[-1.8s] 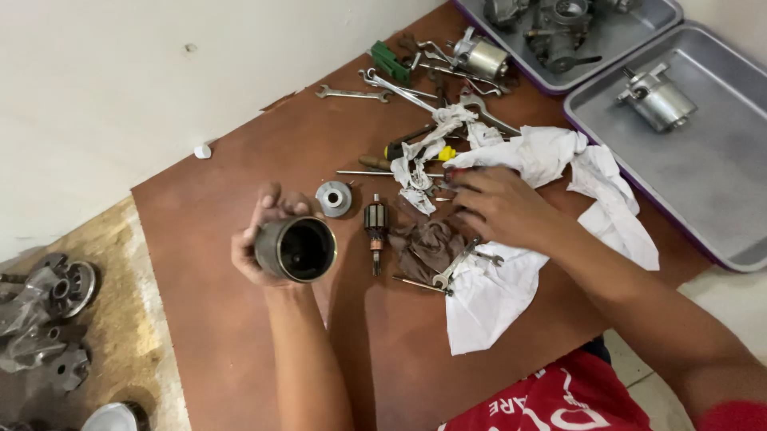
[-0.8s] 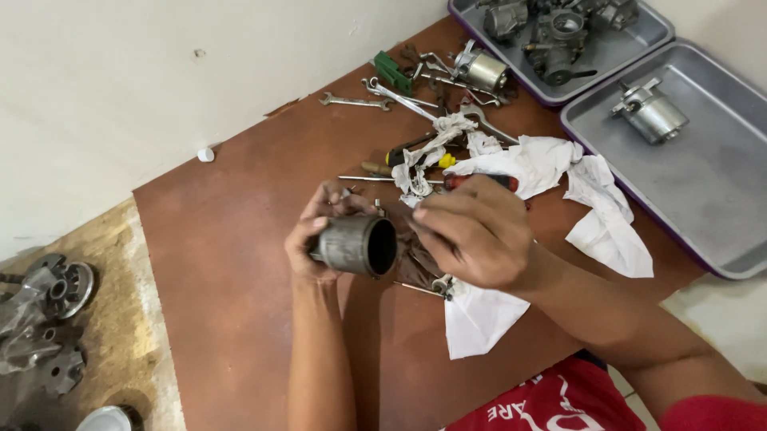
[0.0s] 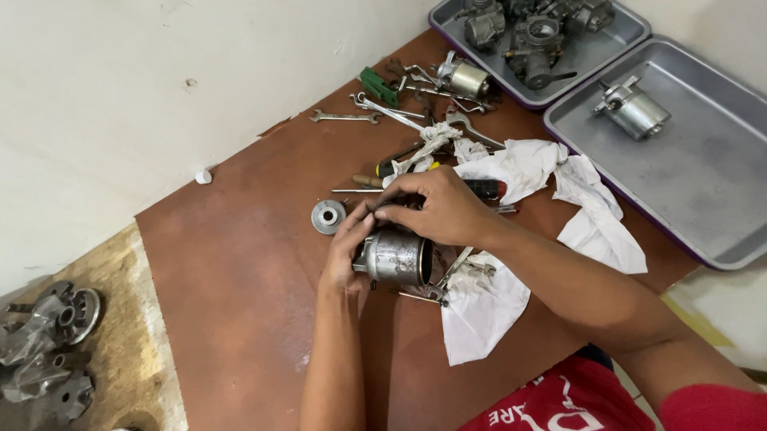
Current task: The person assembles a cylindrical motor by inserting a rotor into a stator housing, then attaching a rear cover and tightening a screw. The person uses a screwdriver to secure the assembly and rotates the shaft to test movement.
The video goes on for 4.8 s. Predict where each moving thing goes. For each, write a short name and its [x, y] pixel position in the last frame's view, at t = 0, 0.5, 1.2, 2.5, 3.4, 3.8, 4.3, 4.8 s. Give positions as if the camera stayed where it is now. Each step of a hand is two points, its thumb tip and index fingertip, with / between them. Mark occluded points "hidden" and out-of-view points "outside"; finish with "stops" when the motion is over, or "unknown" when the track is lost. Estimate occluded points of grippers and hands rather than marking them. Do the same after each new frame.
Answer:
cylindrical metal stator housing: [397, 257] [379, 244] [362, 264] [358, 268] [355, 262] [366, 270] [380, 267] [375, 254]
small dark piece of sandpaper: [391, 202] [421, 205] [379, 266] hidden hidden hidden hidden hidden
left hand: [372, 216]/[381, 200] [333, 214]/[371, 199] [324, 220]/[368, 198] [317, 225]/[360, 202] [319, 232]/[355, 207] [341, 226]/[372, 209] [314, 212]/[363, 203] [306, 214]/[349, 201]
right hand: [381, 215]/[379, 205] [413, 206]/[413, 200] [385, 291]/[386, 271] [396, 377]/[421, 344] [358, 320]/[403, 318] [389, 376]/[415, 341] [407, 326]/[413, 320] [395, 323]/[409, 315]

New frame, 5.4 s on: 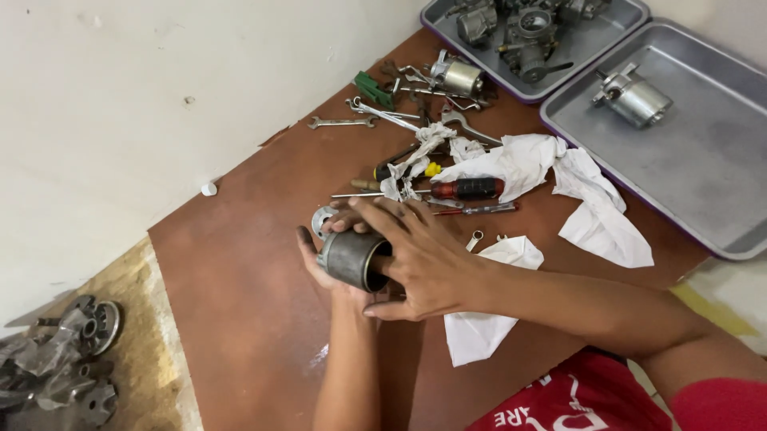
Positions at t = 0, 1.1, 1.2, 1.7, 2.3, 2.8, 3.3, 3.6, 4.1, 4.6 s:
cylindrical metal stator housing: [355, 260] [362, 248] [359, 246] [340, 243] [332, 243] [332, 252] [322, 259] [322, 264] [321, 254] [328, 248]
small dark piece of sandpaper: hidden hidden hidden hidden [442, 236] [393, 268] [347, 261] hidden hidden hidden
left hand: [300, 229]/[323, 225] [280, 237]/[313, 211] [283, 235]/[315, 214] [273, 239]/[301, 216] [274, 237]/[301, 220] [278, 238]/[301, 210] [272, 242]/[291, 212] [273, 241]/[291, 212] [278, 241]/[298, 213] [282, 237]/[305, 221]
right hand: [364, 310]/[384, 260] [378, 299]/[352, 235] [378, 291]/[352, 234] [431, 218]/[424, 208] [442, 254]/[435, 225] [380, 269]/[374, 255] [354, 266]/[358, 266] [359, 270]/[363, 269] [338, 238]/[349, 241] [361, 253]/[365, 251]

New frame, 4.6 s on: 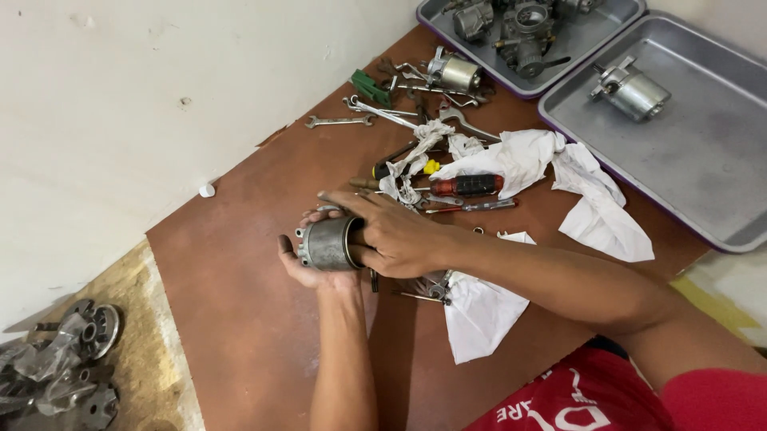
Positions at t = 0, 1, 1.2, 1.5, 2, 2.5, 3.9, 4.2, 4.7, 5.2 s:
cylindrical metal stator housing: [328, 244] [354, 238] [356, 238] [361, 239] [363, 239] [366, 240] stops
left hand: [283, 235]/[305, 218] [290, 237]/[314, 221] [291, 235]/[316, 219] [299, 233]/[325, 217] [304, 228]/[330, 212] [309, 231]/[335, 218] [312, 224]/[342, 214] [308, 223]/[336, 218] [315, 227]/[343, 215] [314, 226]/[343, 216]
right hand: [360, 249]/[364, 247] [360, 252]/[351, 213] [352, 249]/[347, 205] [345, 247]/[341, 197] [346, 249]/[343, 201] [350, 249]/[351, 197] [356, 244]/[350, 198] [356, 247]/[351, 201] [363, 246]/[364, 230] [359, 248]/[359, 230]

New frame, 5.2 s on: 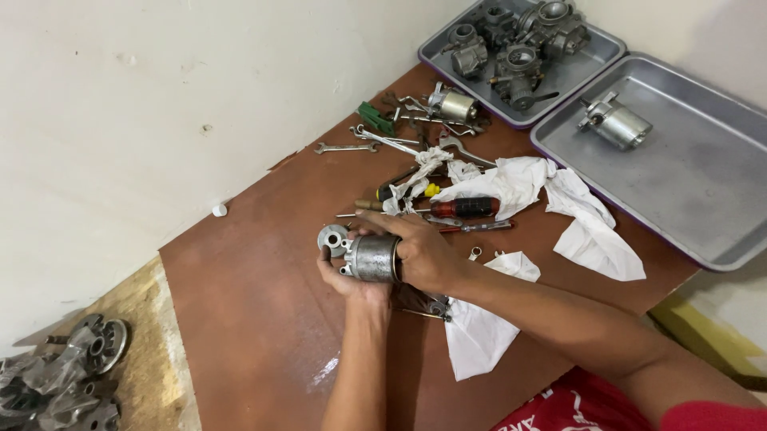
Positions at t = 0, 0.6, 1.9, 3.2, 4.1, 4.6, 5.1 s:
cylindrical metal stator housing: [372, 259] [372, 255] [363, 188] [348, 187] [326, 201] [329, 200] [335, 194]
small dark piece of sandpaper: hidden hidden hidden hidden [355, 188] [338, 191] hidden
left hand: [318, 246]/[347, 237] [322, 244]/[347, 237] [283, 185]/[328, 163] [284, 176]/[321, 163] [288, 185]/[311, 170] [293, 185]/[313, 169] [295, 187]/[319, 171]
right hand: [364, 265]/[364, 249] [368, 260]/[380, 249] [346, 200]/[345, 158] [352, 194]/[336, 181] [367, 195]/[349, 185] [355, 194]/[345, 189] [349, 198]/[345, 193]

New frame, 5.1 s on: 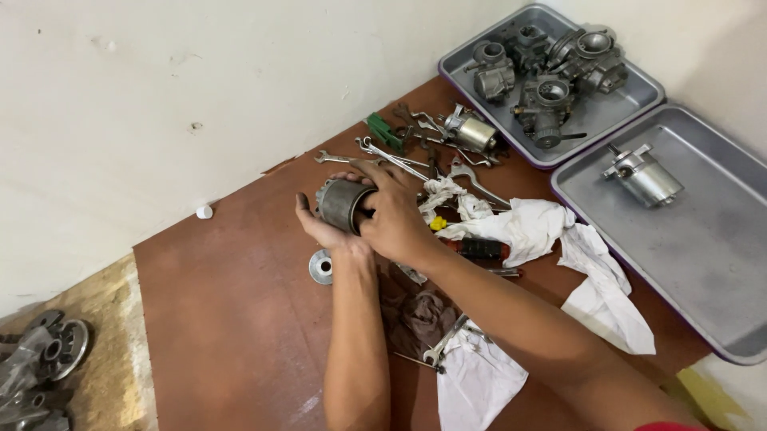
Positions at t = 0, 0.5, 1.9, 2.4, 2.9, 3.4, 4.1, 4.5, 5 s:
cylindrical metal stator housing: [345, 205] [358, 207] [365, 206] [379, 201] [383, 196] [376, 206] [385, 200] stops
left hand: [302, 193]/[331, 178] [293, 196]/[328, 175] [318, 180]/[342, 158] [361, 177]/[362, 161] [392, 179]/[359, 162] [389, 210]/[365, 170] [364, 187]/[362, 149] [409, 192]/[375, 173] [405, 206]/[372, 163]
right hand: [362, 216]/[358, 209] [377, 228]/[370, 211] [359, 223]/[360, 210] [373, 213]/[377, 220] [376, 204]/[374, 187] [363, 228]/[372, 180] [365, 204]/[367, 165] [380, 186]/[394, 135] [377, 211]/[381, 153]

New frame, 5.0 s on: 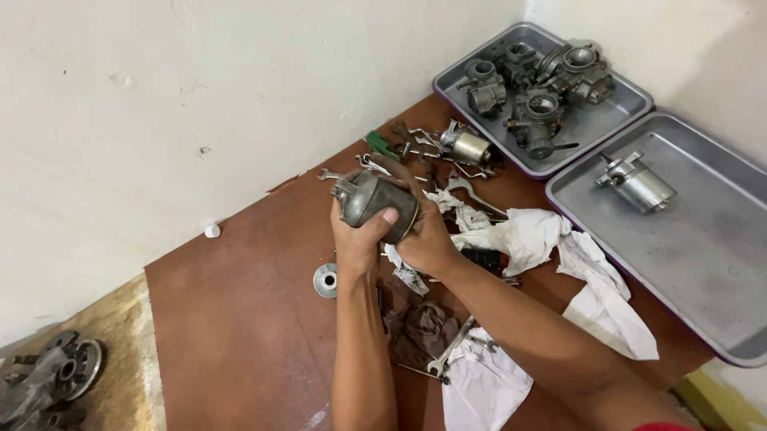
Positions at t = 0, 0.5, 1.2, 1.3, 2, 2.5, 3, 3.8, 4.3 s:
cylindrical metal stator housing: [379, 206] [381, 208] [382, 207] [379, 206] [374, 210] [331, 207] [312, 208] [293, 216] [265, 219]
small dark piece of sandpaper: hidden hidden hidden hidden hidden [353, 215] [364, 210] [407, 270] hidden
motor rotor with copper windings: [381, 299] [381, 299] [381, 299] [381, 299] [381, 299] [381, 299] [381, 299] [381, 299] [354, 295]
left hand: [399, 215]/[366, 175] [394, 216]/[365, 175] [392, 214]/[368, 175] [394, 212]/[364, 177] [387, 216]/[359, 176] [302, 199]/[309, 177] [269, 205]/[298, 185] [255, 209]/[291, 186] [218, 226]/[246, 195]
right hand: [373, 221]/[373, 165] [365, 215]/[369, 179] [362, 213]/[389, 140] [375, 213]/[376, 153] [368, 210]/[374, 152] [360, 223]/[349, 204] [381, 216]/[369, 204] [413, 296]/[415, 282] [354, 308]/[384, 298]

